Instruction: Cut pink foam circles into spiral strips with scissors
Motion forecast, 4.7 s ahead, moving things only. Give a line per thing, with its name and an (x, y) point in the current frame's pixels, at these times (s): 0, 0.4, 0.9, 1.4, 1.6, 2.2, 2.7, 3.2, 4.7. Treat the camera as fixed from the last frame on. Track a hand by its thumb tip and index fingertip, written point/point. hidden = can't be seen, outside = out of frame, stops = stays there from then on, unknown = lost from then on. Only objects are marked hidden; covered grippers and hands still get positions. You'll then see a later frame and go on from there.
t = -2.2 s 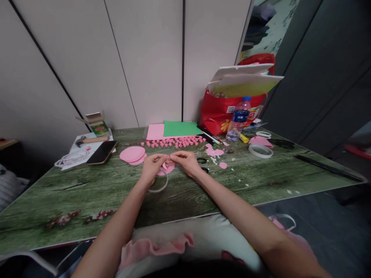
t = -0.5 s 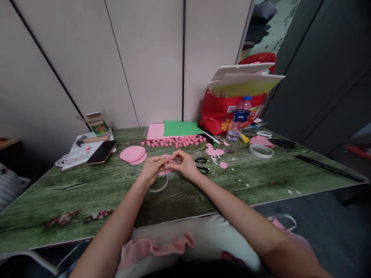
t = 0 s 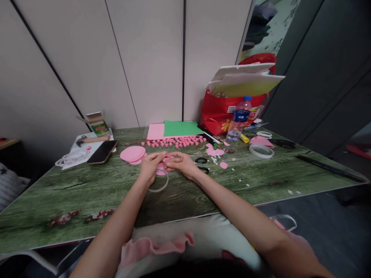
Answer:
left hand: (167, 154)/(167, 153) (169, 156)/(168, 154) (172, 158)/(172, 156) stops
right hand: (169, 165)/(168, 157) (171, 159)/(174, 153) (173, 157)/(178, 152) (172, 159)/(176, 153) (172, 159)/(176, 153) (174, 158)/(175, 153) (174, 158)/(174, 155) stops

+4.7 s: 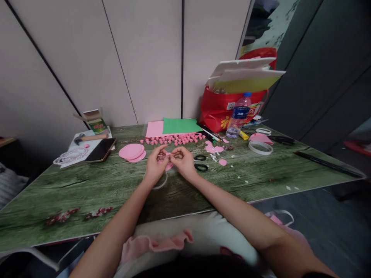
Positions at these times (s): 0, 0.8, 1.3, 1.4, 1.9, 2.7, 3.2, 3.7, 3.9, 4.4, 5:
small rolled pink foam flower: (169, 155) (169, 155) (163, 153) (159, 153) (157, 152) (153, 146) (154, 147) stops
black-handled scissors: (198, 162) (198, 162) (198, 162) (198, 162) (198, 162) (198, 162) (195, 162) (186, 155) (173, 163) (170, 173) (171, 174)
left hand: (169, 156)/(169, 146) (171, 156)/(171, 151) (165, 153)/(164, 149) (162, 152)/(161, 149) (158, 152)/(158, 149) (154, 147)/(154, 144) (157, 147)/(156, 144) stops
right hand: (170, 157)/(174, 154) (171, 156)/(174, 154) (168, 164)/(167, 161) (166, 179)/(163, 173) (160, 182)/(158, 178) (156, 183)/(153, 172) (204, 166)/(196, 160) (189, 161)/(182, 147) (177, 175)/(169, 156) (174, 180)/(161, 170) (176, 181)/(166, 180)

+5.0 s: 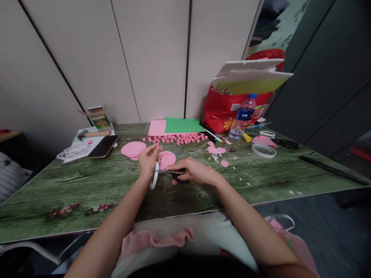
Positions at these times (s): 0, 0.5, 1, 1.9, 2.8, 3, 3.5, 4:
small rolled pink foam flower: (159, 146) (165, 150) (163, 154) (168, 153) (173, 155) stops
black-handled scissors: (173, 173) (180, 159) (196, 160) hidden (204, 158) stops
left hand: (161, 146)/(160, 143) (167, 150)/(167, 146) (163, 154)/(164, 152) (169, 154)/(170, 150) (173, 157)/(175, 155) (175, 157)/(176, 155) (175, 157)/(176, 155) (173, 155)/(174, 153)
right hand: (177, 179)/(168, 178) (181, 164)/(172, 153) (207, 164)/(195, 160) (189, 161)/(191, 164) (175, 155)/(174, 158) (176, 156)/(176, 160) (174, 157)/(177, 161) (175, 155)/(175, 156)

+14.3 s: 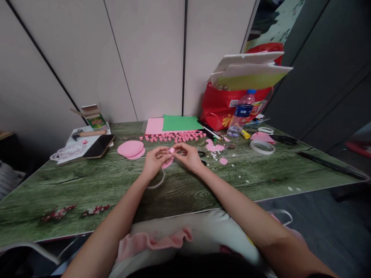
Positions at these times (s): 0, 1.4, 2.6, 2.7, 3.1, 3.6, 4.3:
right hand: (172, 154)/(171, 148) (174, 155)/(172, 157) stops

